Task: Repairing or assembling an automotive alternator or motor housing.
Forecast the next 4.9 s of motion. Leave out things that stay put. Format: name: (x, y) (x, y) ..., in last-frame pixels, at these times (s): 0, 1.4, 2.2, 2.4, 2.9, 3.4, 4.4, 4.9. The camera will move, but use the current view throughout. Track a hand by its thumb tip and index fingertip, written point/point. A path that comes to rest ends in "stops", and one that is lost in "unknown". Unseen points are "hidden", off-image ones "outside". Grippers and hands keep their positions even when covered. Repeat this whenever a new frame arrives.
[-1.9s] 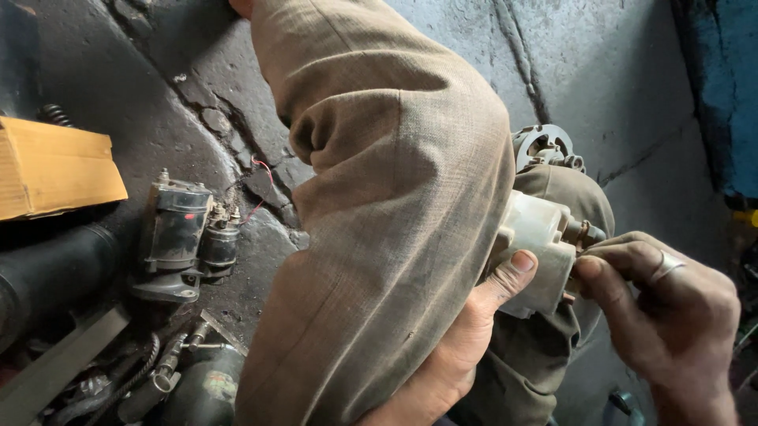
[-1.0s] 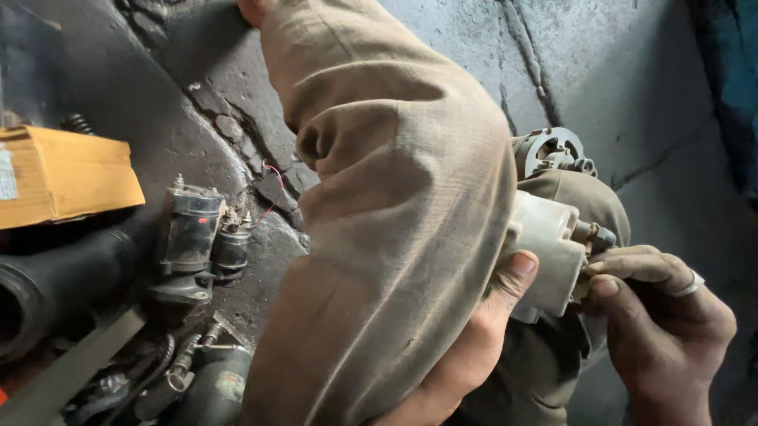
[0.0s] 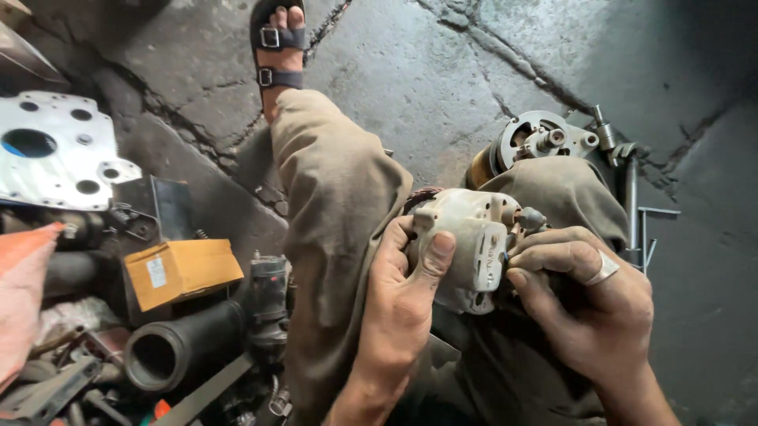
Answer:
grey metal alternator housing: (465, 248) (476, 242) (477, 244) (476, 244) (471, 248) (475, 249) (497, 236) (495, 236)
left hand: (443, 236)/(448, 225) (443, 229)/(457, 218) (455, 240)/(465, 231) (457, 241)/(467, 231) (453, 239)/(465, 228) (455, 238)/(467, 232) (488, 253)/(455, 218) (499, 250)/(473, 212)
right hand: (512, 271)/(525, 260) (602, 274)/(604, 261) (519, 261)/(517, 230) (519, 258)/(524, 225) (523, 310)/(541, 279) (540, 326)/(531, 288) (621, 314)/(623, 292) (569, 294)/(563, 253)

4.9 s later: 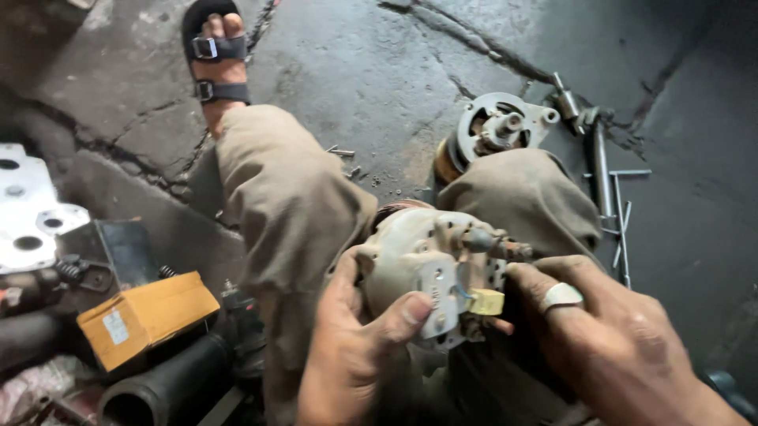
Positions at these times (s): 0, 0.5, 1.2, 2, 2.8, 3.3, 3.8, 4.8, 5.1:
grey metal alternator housing: (426, 272) (398, 287) (384, 289) (378, 295) (372, 294) (366, 296) stops
left hand: (423, 297)/(407, 242) (404, 315)/(402, 253) (394, 318)/(393, 257) (395, 323)/(396, 271) (391, 319)/(389, 267) (385, 321)/(386, 267) stops
right hand: (528, 308)/(513, 266) (520, 350)/(517, 318) (476, 353)/(456, 311) (477, 348)/(467, 329) (458, 339)/(453, 323) (477, 338)/(460, 324) (472, 341)/(467, 318) (453, 340)/(452, 320) (457, 335)/(455, 313)

